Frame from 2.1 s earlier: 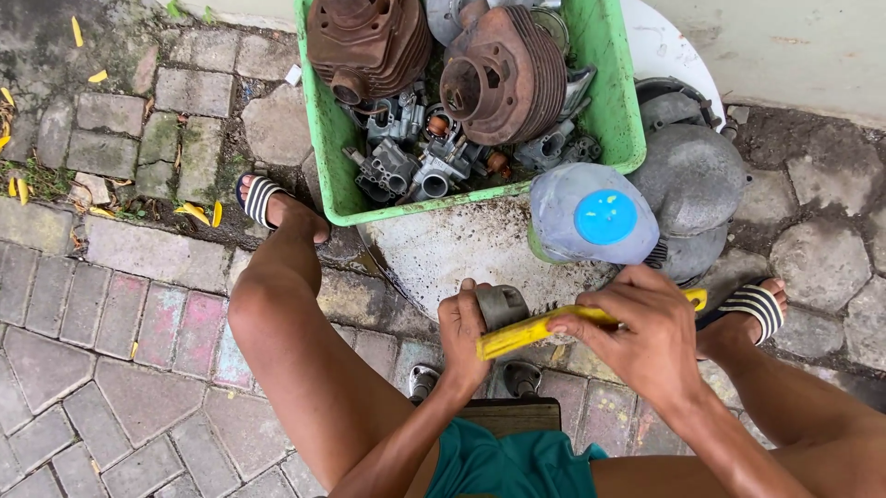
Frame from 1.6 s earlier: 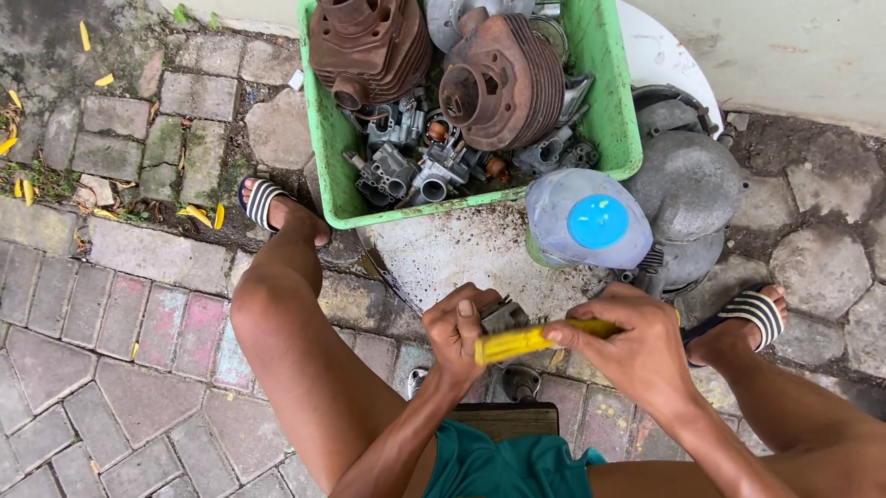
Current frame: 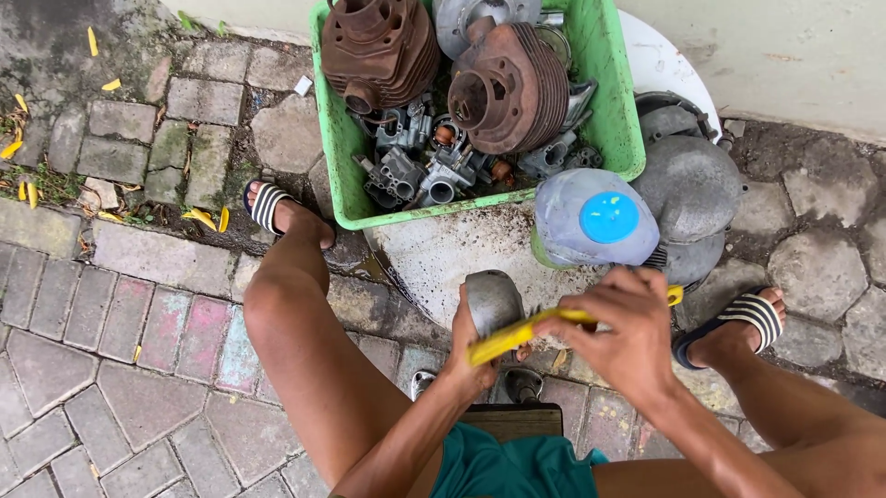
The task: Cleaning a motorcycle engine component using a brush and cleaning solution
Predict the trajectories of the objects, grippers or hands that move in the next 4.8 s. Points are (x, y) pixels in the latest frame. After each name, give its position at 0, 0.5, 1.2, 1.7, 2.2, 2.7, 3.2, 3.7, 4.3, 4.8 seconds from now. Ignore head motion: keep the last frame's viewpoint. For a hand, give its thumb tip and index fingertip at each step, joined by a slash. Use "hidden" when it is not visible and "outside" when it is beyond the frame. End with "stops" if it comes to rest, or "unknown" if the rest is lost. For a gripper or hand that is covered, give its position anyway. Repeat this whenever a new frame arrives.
yellow wire brush: (573, 317) (555, 335) (568, 319) (579, 307) (577, 320) (560, 341) (572, 326) (583, 311) (566, 346) (587, 322)
small domed gray metal engine part: (494, 304) (505, 311) (506, 307) (510, 317) (505, 308) (503, 312) (499, 315) (506, 327) (502, 327) (512, 320)
left hand: (456, 284)/(488, 292) (477, 287)/(506, 320) (469, 282)/(487, 299) (480, 279)/(504, 304) (474, 296)/(492, 311) (482, 270)/(503, 301) (469, 278)/(485, 293) (480, 292)/(502, 303) (484, 298)/(515, 313) (488, 294)/(495, 334)
right hand: (543, 326)/(565, 316) (525, 345)/(544, 331) (532, 324)/(558, 318) (549, 309)/(572, 307) (544, 322)/(567, 319) (520, 354)/(547, 341) (537, 331)/(560, 326) (546, 318)/(571, 311) (531, 355)/(556, 344) (552, 329)/(578, 321)

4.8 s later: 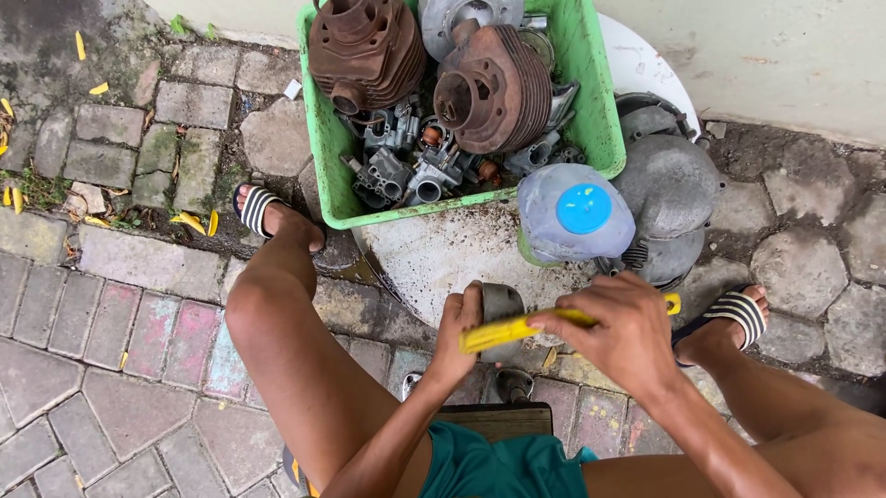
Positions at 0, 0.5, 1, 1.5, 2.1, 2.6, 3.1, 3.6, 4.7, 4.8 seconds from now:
yellow wire brush: (570, 318) (574, 306) (560, 328) (553, 334) (557, 326) (550, 348) (541, 352) (563, 315) (693, 197) (733, 199)
small domed gray metal engine part: (500, 320) (506, 328) (500, 315) (495, 314) (495, 321) (494, 334) (490, 332) (486, 324) (476, 266) (463, 266)
plastic bottle with blue cap: (569, 217) (569, 217) (569, 217) (569, 217) (569, 217) (569, 217) (569, 217) (569, 217) (574, 205) (598, 194)
left hand: (475, 294)/(483, 334) (470, 309)/(483, 347) (464, 292)/(485, 321) (477, 289)/(497, 320) (465, 308)/(484, 322) (469, 307)/(489, 320) (465, 297)/(486, 311) (459, 296)/(483, 308) (445, 234)/(484, 244) (428, 232)/(468, 241)
right hand: (536, 325)/(562, 317) (542, 303)/(567, 305) (521, 338)/(549, 331) (514, 345)/(539, 330) (525, 332)/(546, 327) (518, 359)/(541, 346) (504, 364)/(530, 347) (538, 315)/(557, 316) (565, 226)/(639, 190) (587, 208)/(679, 179)

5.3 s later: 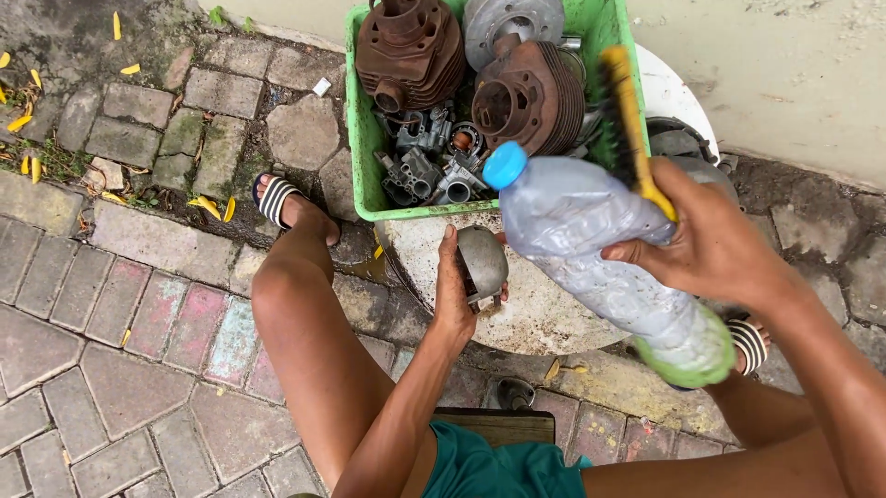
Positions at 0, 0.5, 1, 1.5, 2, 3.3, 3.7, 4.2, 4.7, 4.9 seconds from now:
yellow wire brush: (640, 166) (623, 234) (608, 243) (611, 251) (612, 263) (745, 174) (680, 249) (719, 301) (616, 330) (644, 322)
small domed gray metal engine part: (480, 261) (498, 271) (498, 271) (503, 275) (505, 280) (502, 232) (515, 214) (512, 271) (533, 304) (550, 303)
plastic bottle with blue cap: (605, 259) (665, 281) (678, 284) (681, 286) (682, 291) (596, 220) (582, 215) stops
left hand: (447, 232)/(479, 234) (489, 242)/(506, 252) (511, 252)/(506, 248) (478, 240)/(523, 264) (497, 252)/(513, 260) (538, 250)/(514, 215) (545, 213)/(508, 189) (499, 239)/(529, 256) (520, 279)/(539, 282) (538, 286)/(550, 275)
right hand: (610, 261)/(623, 200) (647, 287)/(610, 223) (632, 283)/(595, 220) (658, 259)/(600, 234) (632, 270)/(590, 243) (612, 242)/(676, 180) (591, 248)/(621, 234) (669, 266)/(705, 243) (570, 348)/(609, 335) (600, 339)/(642, 334)

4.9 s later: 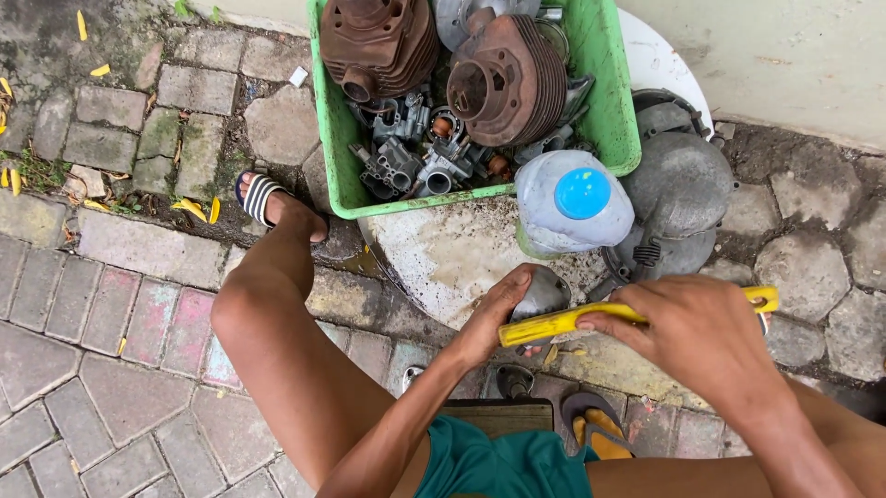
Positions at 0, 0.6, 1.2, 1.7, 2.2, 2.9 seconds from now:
yellow wire brush: (634, 311) (632, 311) (626, 317) (622, 308) (608, 315) (613, 306)
small domed gray metal engine part: (539, 295) (539, 299) (526, 285) (528, 294) (518, 282) (523, 283)
left hand: (524, 279)/(538, 265) (535, 286)/(549, 282) (515, 273)/(524, 270) (510, 288)/(511, 258) (496, 254)/(522, 256) (481, 265)/(517, 287)
right hand: (588, 331)/(633, 324) (587, 321)/(599, 301) (578, 318)/(608, 316) (577, 308)/(605, 300) (568, 317)/(591, 313) (576, 302)/(598, 298)

